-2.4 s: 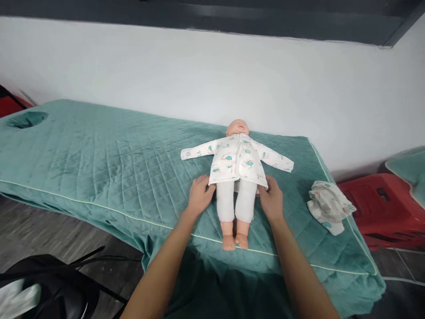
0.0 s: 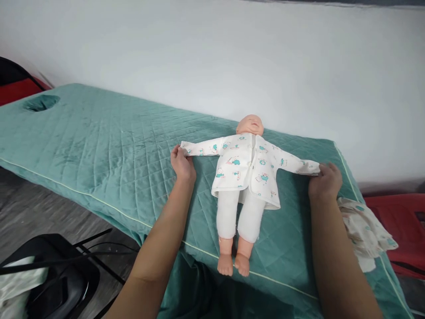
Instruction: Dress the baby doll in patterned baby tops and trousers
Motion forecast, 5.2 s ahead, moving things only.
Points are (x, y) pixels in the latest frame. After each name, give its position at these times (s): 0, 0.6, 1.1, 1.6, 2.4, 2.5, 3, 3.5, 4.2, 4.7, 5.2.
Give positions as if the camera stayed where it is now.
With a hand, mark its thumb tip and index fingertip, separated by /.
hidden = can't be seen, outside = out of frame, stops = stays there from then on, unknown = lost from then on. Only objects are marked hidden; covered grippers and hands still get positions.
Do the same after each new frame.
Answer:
baby doll: (244, 179) (244, 179) (247, 174) (255, 169) stops
patterned baby top: (247, 166) (247, 166) (249, 161) (257, 157) (258, 157) (258, 157) (262, 157) (264, 166) (240, 200) stops
patterned baby trousers: (365, 232) (365, 232) (365, 232) (365, 232) (365, 232) (365, 232) (365, 232) (365, 232) (365, 232) (363, 252) (241, 263)
left hand: (180, 148)/(179, 145) (209, 161)/(209, 159) (231, 142)/(242, 146) (240, 140)/(248, 142) (230, 152)/(231, 148) (230, 157)/(232, 151) (241, 174)/(245, 168) (209, 160)/(208, 167) (213, 172)/(205, 187) (240, 234)/(235, 239) unknown
right hand: (318, 167)/(328, 162) (287, 168)/(281, 172) (276, 152)/(268, 151) (286, 153)/(281, 149) (320, 167)/(338, 161) (311, 166)/(336, 160) (266, 188)/(267, 179) (314, 189)/(314, 199) (343, 246)/(344, 227) (363, 243)/(382, 247) unknown

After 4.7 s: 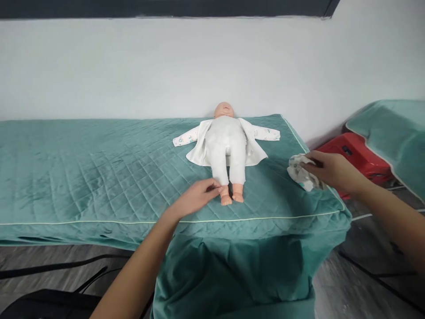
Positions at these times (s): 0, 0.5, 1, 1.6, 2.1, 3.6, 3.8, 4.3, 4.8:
patterned baby trousers: (303, 171) (216, 173) (158, 167) (191, 168) (204, 188) (204, 188) (210, 192) (222, 194) (234, 206)
left hand: (225, 187)/(224, 195) (224, 152)/(207, 140) unknown
right hand: (302, 165)/(308, 161) (228, 105)/(222, 91) (183, 123)/(216, 131) (180, 121)/(197, 135) (184, 128)/(194, 141) (207, 180)/(210, 191) (209, 171)/(210, 172) (226, 187)/(226, 183) (241, 191)/(241, 193)

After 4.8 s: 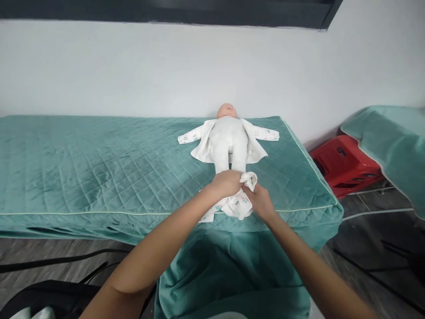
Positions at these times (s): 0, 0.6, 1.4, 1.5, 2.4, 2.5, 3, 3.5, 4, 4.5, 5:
patterned baby trousers: (235, 200) (238, 190) (232, 167) (230, 166) (223, 164) (223, 164) (221, 167) (222, 165) (226, 166) (225, 169) (233, 179)
left hand: (243, 183)/(241, 186) (249, 176)/(250, 173) (237, 146)/(236, 144) (232, 147)/(229, 147) (222, 150)/(218, 152) (222, 151)/(218, 153) (215, 144)/(214, 150) unknown

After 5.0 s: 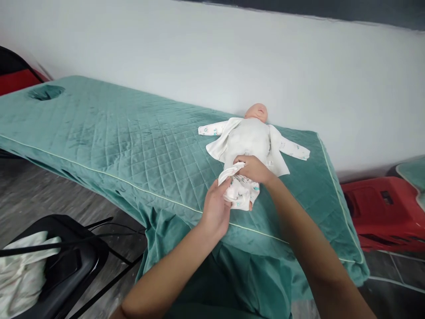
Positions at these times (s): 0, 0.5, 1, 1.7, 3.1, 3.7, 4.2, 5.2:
patterned baby trousers: (240, 188) (239, 194) (234, 195) (234, 193) (237, 176) (235, 177) (236, 180) (239, 176)
left hand: (234, 176)/(236, 175) (229, 200)/(227, 198) (219, 200)/(215, 199) (220, 189)/(220, 186) (224, 151)/(229, 147) (221, 156)/(228, 150) (228, 156)/(228, 158) (228, 159)/(232, 156)
right hand: (236, 171)/(234, 169) (237, 175)/(236, 175) (233, 181)/(235, 180) (234, 181)/(236, 178) (239, 163)/(237, 163) (247, 157)/(249, 157) (255, 172)/(257, 172) (258, 148)/(260, 153)

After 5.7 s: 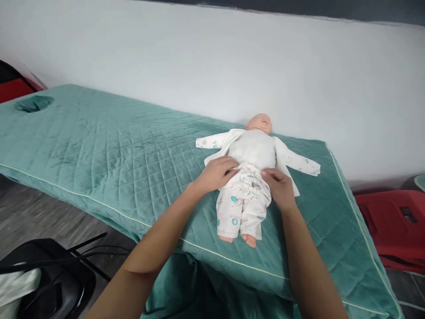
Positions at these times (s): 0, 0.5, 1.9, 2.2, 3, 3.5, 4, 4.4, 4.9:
left hand: (239, 169)/(239, 171) (231, 158)/(229, 163) (228, 173)/(230, 164) (229, 163)/(227, 162) (227, 168)/(233, 166) (230, 165)/(237, 163) (232, 163)/(238, 163) (232, 165)/(238, 165) (227, 159)/(231, 162)
right hand: (261, 173)/(260, 175) (275, 168)/(274, 170) (270, 176)/(274, 171) (269, 175)/(274, 171) (265, 172)/(262, 165) (268, 170)/(266, 160) (268, 170)/(262, 162) (268, 166)/(263, 162) (265, 168)/(263, 162)

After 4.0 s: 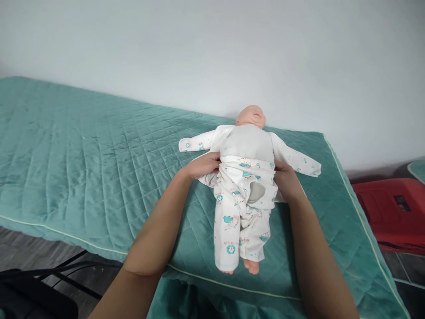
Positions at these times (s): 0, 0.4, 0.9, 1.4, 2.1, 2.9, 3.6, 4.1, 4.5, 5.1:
left hand: (223, 169)/(230, 168) (224, 170)/(231, 170) (218, 162)/(223, 166) (222, 157)/(229, 157) (234, 162)/(227, 162) (226, 147)/(222, 147) (221, 163)/(222, 161) (220, 154)/(219, 153) (224, 152)/(226, 155) (224, 154)/(223, 154)
right hand: (266, 173)/(258, 165) (265, 168)/(259, 164) (262, 172)/(259, 164) (265, 169)/(265, 168) (261, 176)/(270, 175) (274, 148)/(268, 157) (281, 155)/(283, 159) (269, 167)/(271, 164) (271, 158)/(272, 156) (271, 163)/(271, 160)

